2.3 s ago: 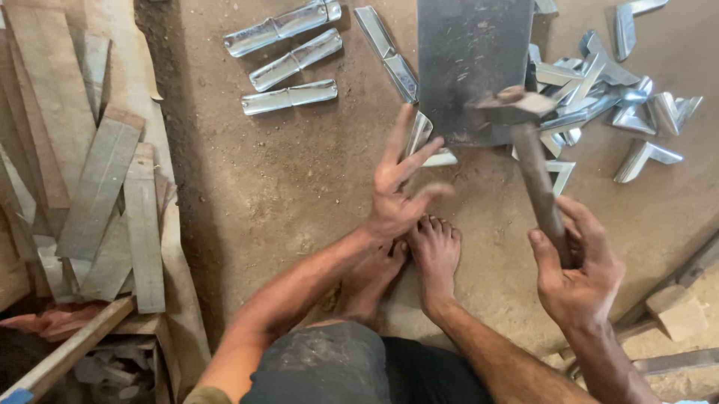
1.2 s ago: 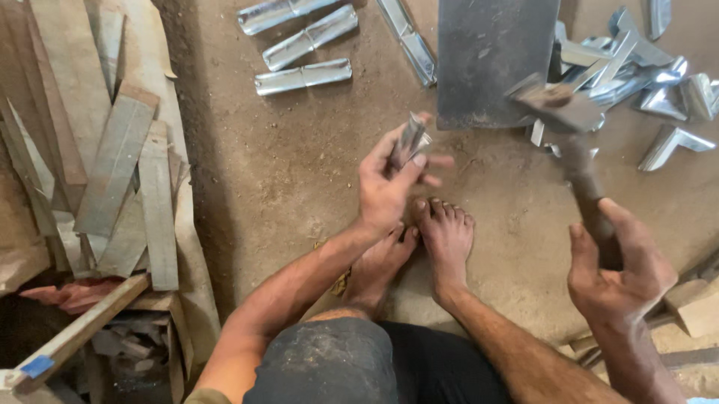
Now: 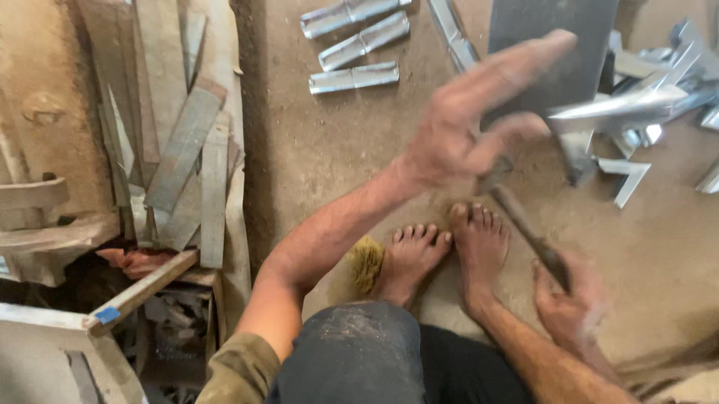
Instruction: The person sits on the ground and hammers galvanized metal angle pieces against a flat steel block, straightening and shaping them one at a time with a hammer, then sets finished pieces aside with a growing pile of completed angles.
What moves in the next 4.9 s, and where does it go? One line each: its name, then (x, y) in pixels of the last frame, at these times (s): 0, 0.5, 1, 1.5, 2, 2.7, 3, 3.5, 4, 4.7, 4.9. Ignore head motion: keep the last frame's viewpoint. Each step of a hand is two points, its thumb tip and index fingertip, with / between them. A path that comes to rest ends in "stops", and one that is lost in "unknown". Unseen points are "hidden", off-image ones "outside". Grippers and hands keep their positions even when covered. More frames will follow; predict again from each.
hammer with wooden handle: (519, 219) (489, 196) (489, 196) (489, 196) (517, 227) (539, 173) (563, 173) (646, 176) (653, 183) (609, 107) (585, 102)
galvanized metal angle piece: (354, 79) (446, 157) (493, 188) (506, 221) (488, 127) (489, 106) (490, 121) (549, 47) (522, 145) (526, 78) (516, 86)
left hand: (504, 112)/(502, 46) (446, 142)/(424, 127) (507, 163)/(514, 160) (485, 244)/(522, 179) (493, 150)/(481, 74) (491, 148)/(488, 68) (491, 149)/(490, 61) (549, 128)/outside (517, 187)/(525, 104) (496, 160)/(541, 12) (493, 160)/(533, 8)
right hand: (537, 267)/(552, 254) (477, 224)/(515, 173) (490, 222)/(506, 206) (499, 243)/(484, 242) (536, 286)/(553, 266) (561, 240)/(584, 215) (578, 245)/(608, 215) (627, 257)/(677, 224) (669, 283)/(714, 238) (608, 184)/(638, 154) (611, 197)/(634, 169)

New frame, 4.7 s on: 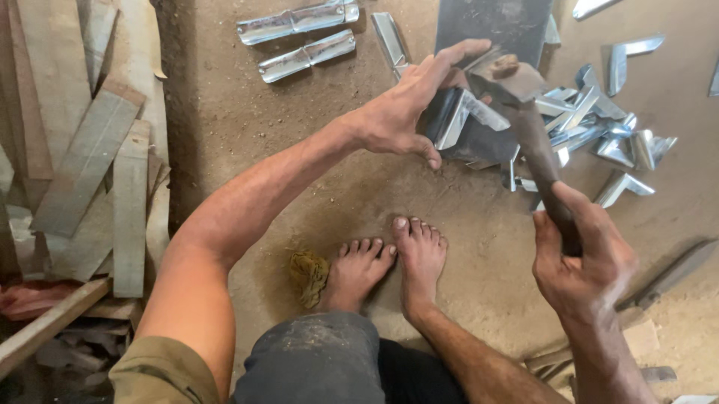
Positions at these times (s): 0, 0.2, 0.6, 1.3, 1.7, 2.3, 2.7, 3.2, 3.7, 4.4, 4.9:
hammer with wooden handle: (536, 146) (516, 138) (531, 186) (546, 204) (504, 178) (519, 144) (567, 151) (474, 221) (495, 190) (485, 196) (488, 243)
galvanized metal angle piece: (465, 109) (457, 116) (456, 113) (469, 104) (465, 103) (458, 110) (445, 111) (424, 133) (423, 141) (421, 139) (366, 145)
left hand: (438, 179)/(478, 47) (435, 179)/(471, 43) (428, 178)/(473, 53) (454, 183)/(474, 37) (438, 175)/(477, 38) (434, 174)/(468, 38) (437, 178)/(452, 72) (426, 159)/(420, 101) (430, 159)/(416, 100) (446, 161)/(443, 90) (354, 121)/(376, 101)
right hand: (531, 207)/(555, 183) (533, 218)/(551, 196) (528, 225)/(547, 216) (552, 230)/(573, 232) (508, 220)/(534, 207) (537, 219)/(568, 183) (549, 227)/(579, 195) (500, 263)/(512, 243) (507, 245)/(522, 224) (494, 243)/(503, 223) (490, 278)/(504, 265)

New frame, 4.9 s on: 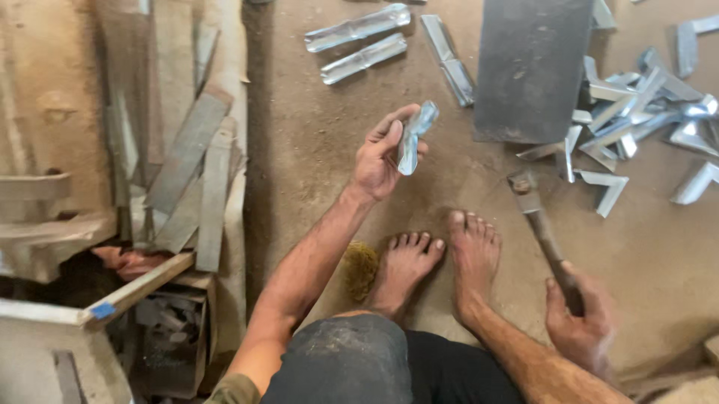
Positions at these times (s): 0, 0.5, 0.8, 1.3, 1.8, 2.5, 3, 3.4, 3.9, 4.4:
hammer with wooden handle: (543, 236) (479, 211) (489, 234) stops
galvanized metal angle piece: (415, 137) (606, 96) hidden hidden hidden hidden hidden hidden hidden hidden
galvanized metal angle piece: (451, 65) (451, 65) (451, 65) (451, 65) (398, 36) (350, 30) (389, 61) (461, 162) (492, 199) (479, 220)
galvanized metal angle piece: (442, 47) (442, 47) (442, 47) (442, 47) (391, 43) (348, 24) outside stops
bent galvanized metal corner: (568, 146) (568, 146) (568, 146) (568, 146) (547, 170) stops
left hand: (404, 114)/(425, 96) (506, 77)/(523, 8) (381, 185)/(383, 156) (406, 66)/(433, 36) (381, 53)/(375, 43) (351, 37)/outside (370, 44)/(375, 17) (459, 143)/(473, 128) (509, 191)/(514, 165) (456, 246)/(506, 188)
right hand: (548, 280)/(564, 265) (484, 236)/(484, 218) (509, 178)/(531, 143) (566, 177)/(576, 146) (541, 194)/(547, 170) (481, 202)/(484, 181) (445, 195)/(471, 145) (454, 199)/(454, 178) (463, 215)/(473, 213) (466, 246)/(452, 252)

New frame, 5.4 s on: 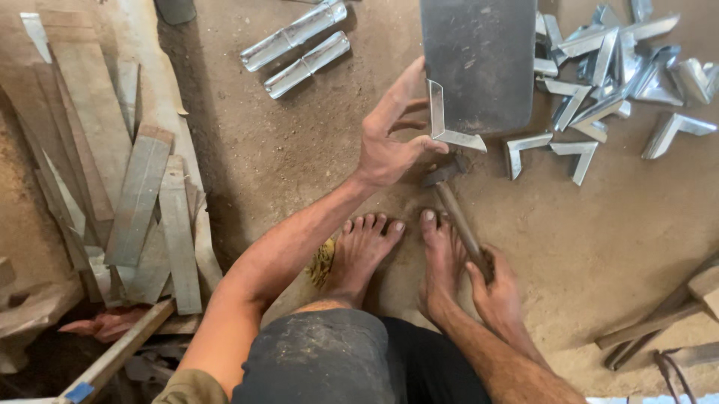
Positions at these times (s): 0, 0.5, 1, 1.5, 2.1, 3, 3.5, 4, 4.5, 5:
hammer with wooden handle: (456, 215) (488, 177) (487, 194) (486, 193) (566, 187) (586, 156) (553, 129) (541, 162) (571, 199) (506, 174)
galvanized metal angle piece: (443, 129) (441, 112) (442, 119) (439, 115) (482, 38) (471, 74) (467, 88) (456, 87) (471, 77) (467, 83)
left hand: (446, 150)/(420, 70) (453, 147)/(434, 72) (444, 144)/(432, 75) (440, 141)/(433, 72) (489, 103)/outside (454, 166)/(466, 29) (446, 162)/(474, 16) (445, 161)/(477, 21) (506, 120)/outside (449, 160)/(465, 13)
right hand: (476, 267)/(488, 250) (514, 242)/(528, 209) (512, 240)/(525, 212) (511, 240)/(523, 212) (545, 244)/(588, 217) (588, 238)/(627, 201) (549, 185)/(580, 150) (538, 204)/(557, 191) (560, 234)/(591, 226) (519, 207)/(544, 193)

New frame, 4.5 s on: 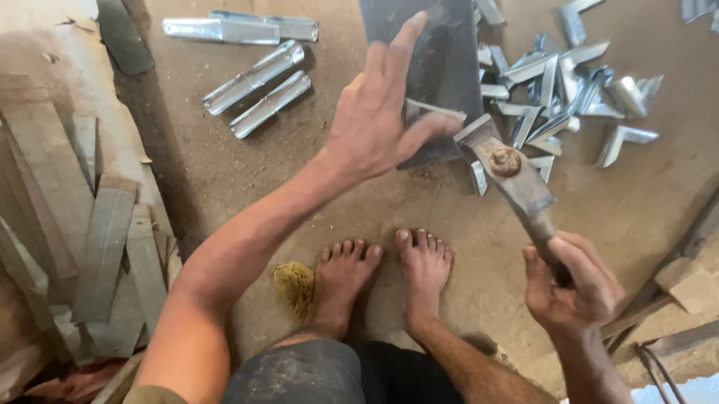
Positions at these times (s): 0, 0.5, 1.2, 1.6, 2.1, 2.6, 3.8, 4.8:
hammer with wooden handle: (534, 213) (466, 193) (486, 152) (522, 188) (478, 208) (442, 213) (443, 197) (400, 247)
galvanized metal angle piece: (425, 111) (423, 115) (421, 116) (367, 162) (398, 156) (395, 146) (393, 146) hidden
left hand: (461, 149)/(427, 20) (414, 187)/(413, 51) (415, 184)/(419, 51) (406, 195)/(384, 141) (416, 174)/(402, 141) (421, 165)/(390, 92) (418, 175)/(400, 106) unknown
right hand: (527, 247)/(553, 240) (488, 223)/(507, 211) (503, 214)/(523, 180) (524, 241)/(555, 214) (495, 258)/(516, 238) (477, 245)/(483, 229) (480, 252)/(483, 232) (464, 208)/(453, 196)

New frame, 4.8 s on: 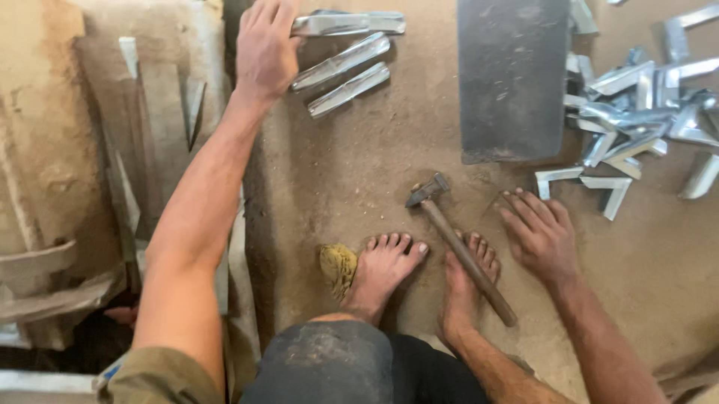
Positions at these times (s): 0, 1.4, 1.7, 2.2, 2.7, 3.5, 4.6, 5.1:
hammer with wooden handle: (461, 249) (461, 249) (461, 249) (471, 243) (520, 210) (508, 213) (608, 213) (608, 200)
galvanized metal angle piece: hidden (481, 233) (469, 242) (471, 164) (470, 143) (474, 150) (507, 75) (495, 169)
right hand: (519, 222)/(510, 208) (465, 248)/(471, 242) (468, 263)/(454, 263) (494, 296)/(507, 278) (539, 278)/(562, 260) (538, 273)/(553, 254) (588, 280)/(635, 250) (641, 291)/(673, 251)

